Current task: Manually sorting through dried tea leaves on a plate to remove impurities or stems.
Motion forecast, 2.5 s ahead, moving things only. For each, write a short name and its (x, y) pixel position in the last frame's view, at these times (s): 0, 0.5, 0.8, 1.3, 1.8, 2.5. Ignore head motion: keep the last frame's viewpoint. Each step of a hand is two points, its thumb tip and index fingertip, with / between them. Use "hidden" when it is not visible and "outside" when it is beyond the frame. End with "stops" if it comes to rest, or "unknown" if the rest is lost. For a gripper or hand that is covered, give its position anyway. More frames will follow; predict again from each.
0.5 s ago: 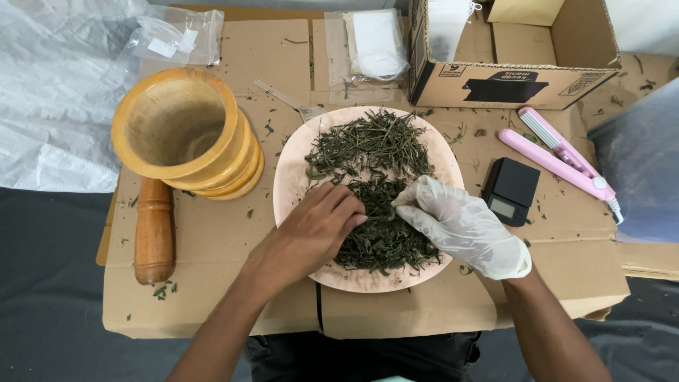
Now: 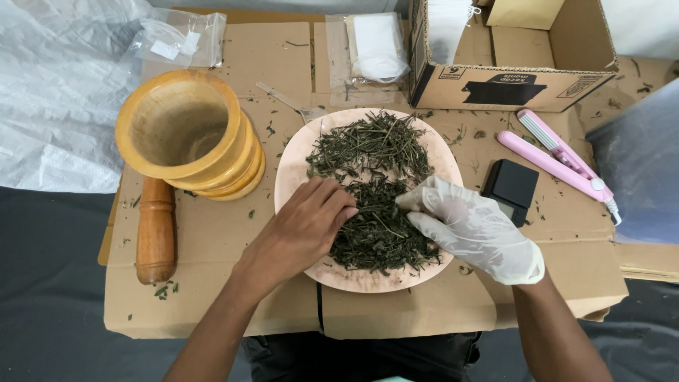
thin dried tea stem: (382, 208) (386, 210) (412, 202) hidden hidden hidden
left hand: (352, 211)/(351, 213) (362, 217)/(359, 215) (357, 216)/(353, 216) (353, 206)/(349, 206) (350, 204)/(346, 205) (378, 228)/(374, 226)
right hand: (411, 217)/(406, 209) (393, 211)/(388, 201) (417, 208)/(418, 205) (387, 239)/(389, 228) (389, 232)/(389, 223) (387, 241)/(388, 231)

